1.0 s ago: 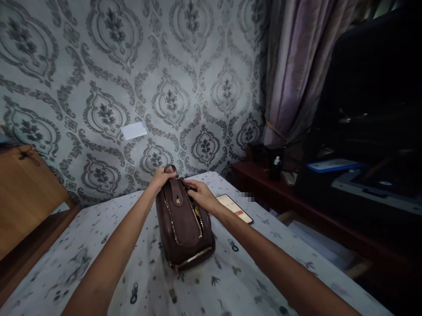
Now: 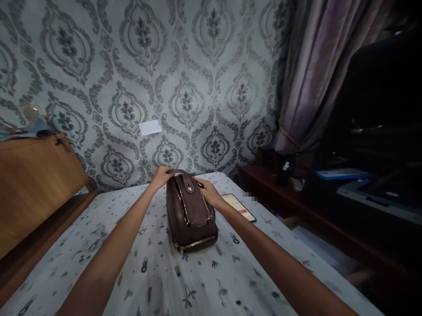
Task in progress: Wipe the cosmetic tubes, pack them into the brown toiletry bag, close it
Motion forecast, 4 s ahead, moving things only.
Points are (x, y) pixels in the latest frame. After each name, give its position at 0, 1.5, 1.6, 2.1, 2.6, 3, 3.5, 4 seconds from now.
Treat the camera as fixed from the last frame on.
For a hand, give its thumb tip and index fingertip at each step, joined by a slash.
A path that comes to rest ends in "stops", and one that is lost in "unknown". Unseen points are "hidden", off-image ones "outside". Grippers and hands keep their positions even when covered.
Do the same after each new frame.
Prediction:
left hand: (174, 174)/(170, 177) (190, 167)/(187, 169) (190, 167)/(188, 170) (182, 171)/(179, 172) (177, 176)/(173, 179) (176, 174)/(174, 181) (176, 180)/(175, 185) (173, 184)/(173, 176)
right hand: (192, 184)/(185, 177) (196, 192)/(189, 180) (196, 191)/(189, 180) (194, 194)/(190, 181) (196, 202)/(192, 189) stops

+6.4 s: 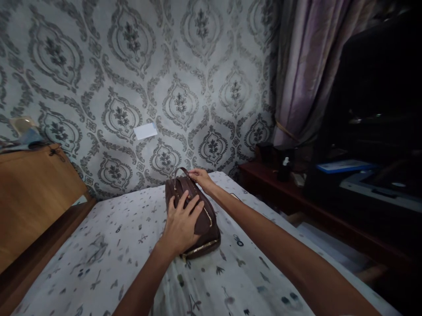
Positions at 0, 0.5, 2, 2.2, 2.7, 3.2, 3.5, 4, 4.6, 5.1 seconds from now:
left hand: (202, 225)/(206, 203) (202, 225)/(204, 203) (202, 226)/(205, 203) (203, 227)/(205, 203) (202, 228)/(201, 202) (192, 230)/(194, 202) (175, 184)/(173, 187) (176, 184)/(173, 191) (183, 205)/(179, 193) (191, 224)/(200, 213)
right hand: (188, 175)/(187, 175) (187, 173)/(189, 173) (190, 177)/(192, 178) (190, 179)/(192, 180) (202, 194)/(199, 186) (204, 223)/(195, 206) (204, 221)/(195, 207) (202, 220)/(195, 210) (203, 220)/(195, 208) (203, 214)/(200, 200)

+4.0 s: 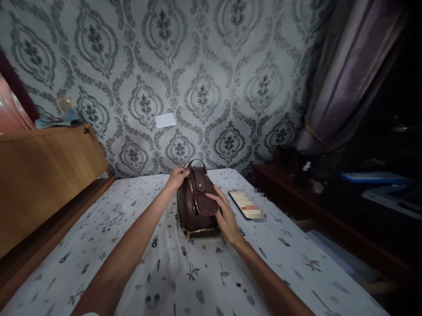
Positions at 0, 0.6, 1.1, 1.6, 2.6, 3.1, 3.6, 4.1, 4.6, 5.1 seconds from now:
left hand: (190, 171)/(187, 177) (195, 188)/(193, 178) (200, 205)/(210, 197) (199, 209)/(210, 201) (202, 208)/(210, 200) (200, 207)/(210, 200) (201, 208)/(209, 201) (200, 207)/(208, 201) (199, 209)/(209, 201) (192, 205)/(200, 192)
right hand: (211, 204)/(205, 195) (212, 204)/(206, 193) (212, 200)/(211, 187) (214, 191)/(208, 182) (203, 170)/(205, 171) (202, 173)/(207, 172) (202, 169)/(204, 176) (201, 172)/(204, 178) (216, 193)/(211, 189) (211, 211)/(208, 198)

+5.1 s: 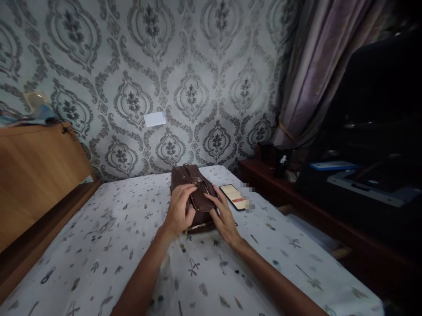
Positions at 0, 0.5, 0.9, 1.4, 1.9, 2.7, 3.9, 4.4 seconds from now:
left hand: (190, 202)/(197, 188) (183, 176)/(184, 177) (182, 175)/(181, 183) (185, 178)/(183, 187) (185, 180)/(182, 188) (189, 192)/(187, 179) (204, 210)/(209, 205) (200, 209)/(207, 205)
right hand: (208, 206)/(204, 193) (208, 207)/(203, 196) (208, 207)/(203, 196) (209, 207)/(203, 195) (209, 207)/(203, 196) (210, 206)/(204, 195) (204, 170)/(205, 173) (206, 173)/(209, 178)

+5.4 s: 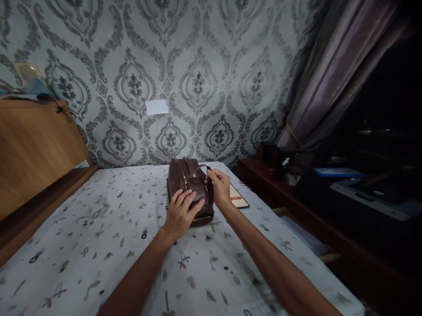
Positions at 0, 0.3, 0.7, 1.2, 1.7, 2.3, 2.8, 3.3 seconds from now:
left hand: (196, 205)/(203, 200) (200, 208)/(204, 201) (198, 208)/(207, 203) (199, 211)/(206, 203) (186, 178)/(186, 179) (186, 178)/(183, 186) (188, 186)/(186, 194) (190, 194)/(191, 196)
right hand: (207, 170)/(209, 181) (206, 171)/(208, 183) (206, 172)/(209, 184) (208, 191)/(210, 181) (200, 209)/(211, 187) (199, 206)/(205, 186) (199, 207)/(205, 187) (210, 196)/(209, 185)

